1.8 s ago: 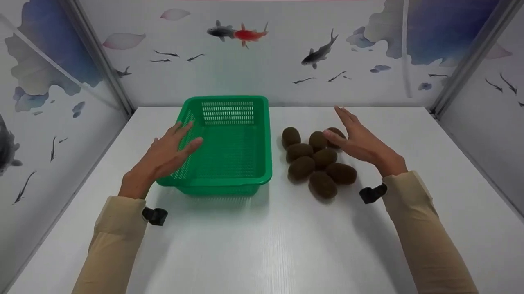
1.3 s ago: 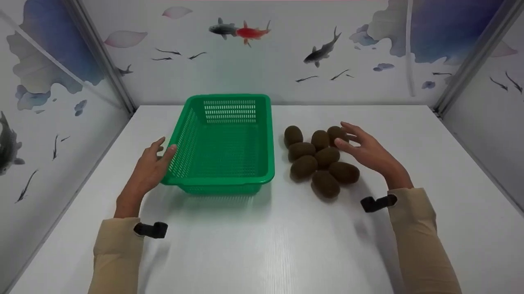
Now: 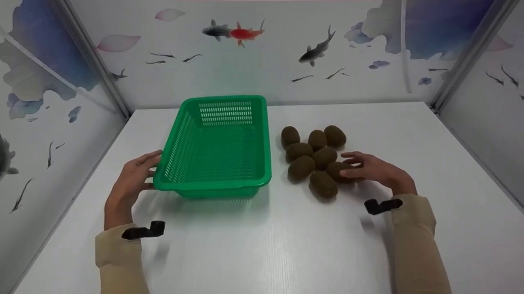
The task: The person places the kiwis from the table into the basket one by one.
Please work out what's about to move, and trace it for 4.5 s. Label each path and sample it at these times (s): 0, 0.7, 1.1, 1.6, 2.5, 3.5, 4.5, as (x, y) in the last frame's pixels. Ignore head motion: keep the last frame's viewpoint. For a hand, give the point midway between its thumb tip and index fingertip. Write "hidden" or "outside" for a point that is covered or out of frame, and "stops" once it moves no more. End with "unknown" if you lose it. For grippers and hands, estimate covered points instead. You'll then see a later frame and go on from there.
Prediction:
brown kiwi: (341, 172) (341, 171) (343, 165) (340, 151) (317, 142) (282, 116) (245, 115)
right hand: (343, 165) (345, 171) (347, 164) (346, 151) (325, 140) (288, 119) (250, 113)

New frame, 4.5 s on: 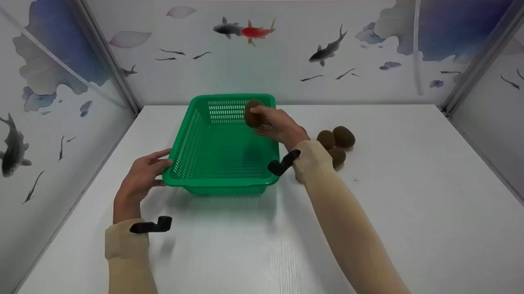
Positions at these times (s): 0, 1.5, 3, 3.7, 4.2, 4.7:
brown kiwi: (255, 114) (250, 130) (218, 132) stops
right hand: (259, 112) (251, 128) (263, 114) (299, 130) (315, 151) (325, 162)

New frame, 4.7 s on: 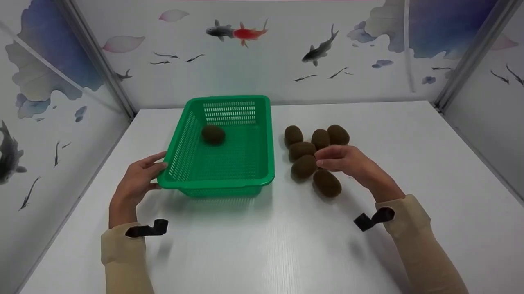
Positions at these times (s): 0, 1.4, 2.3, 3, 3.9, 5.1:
brown kiwi: (327, 184) (325, 183) (325, 181) (318, 172) (301, 150) (262, 127)
right hand: (320, 160) (325, 179) (325, 178) (322, 168) (306, 144) (268, 119)

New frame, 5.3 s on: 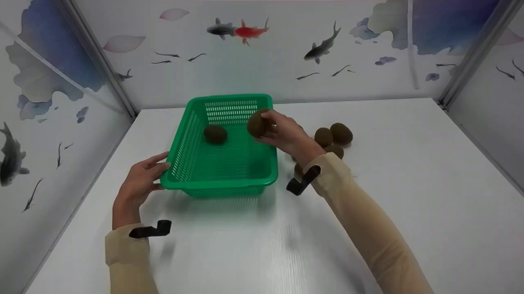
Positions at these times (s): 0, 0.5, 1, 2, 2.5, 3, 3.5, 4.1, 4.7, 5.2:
brown kiwi: (260, 123) (248, 119) (244, 122) (245, 135) (245, 134) (236, 130) stops
right hand: (268, 114) (257, 112) (250, 116) (250, 129) (252, 130) (249, 131) (248, 123) (254, 128) (276, 131) (298, 132)

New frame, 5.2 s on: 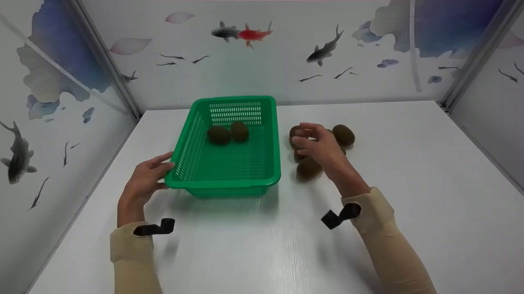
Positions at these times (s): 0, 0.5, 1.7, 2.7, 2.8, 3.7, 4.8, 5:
right hand: (301, 133) (316, 133) (343, 134) (343, 144) (343, 145) (336, 153) (339, 147) (341, 145)

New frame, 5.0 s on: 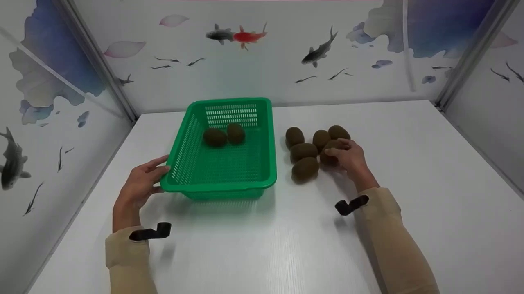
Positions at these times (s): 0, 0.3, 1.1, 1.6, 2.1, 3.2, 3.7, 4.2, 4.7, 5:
brown kiwi: (332, 153) (332, 150) (328, 140) (317, 134) (305, 126) (272, 116) (258, 120) (246, 128) (242, 137) (240, 141)
right hand: (337, 145) (337, 143) (332, 134) (322, 129) (310, 122) (275, 114) (261, 116) (249, 123) (245, 132) (245, 138)

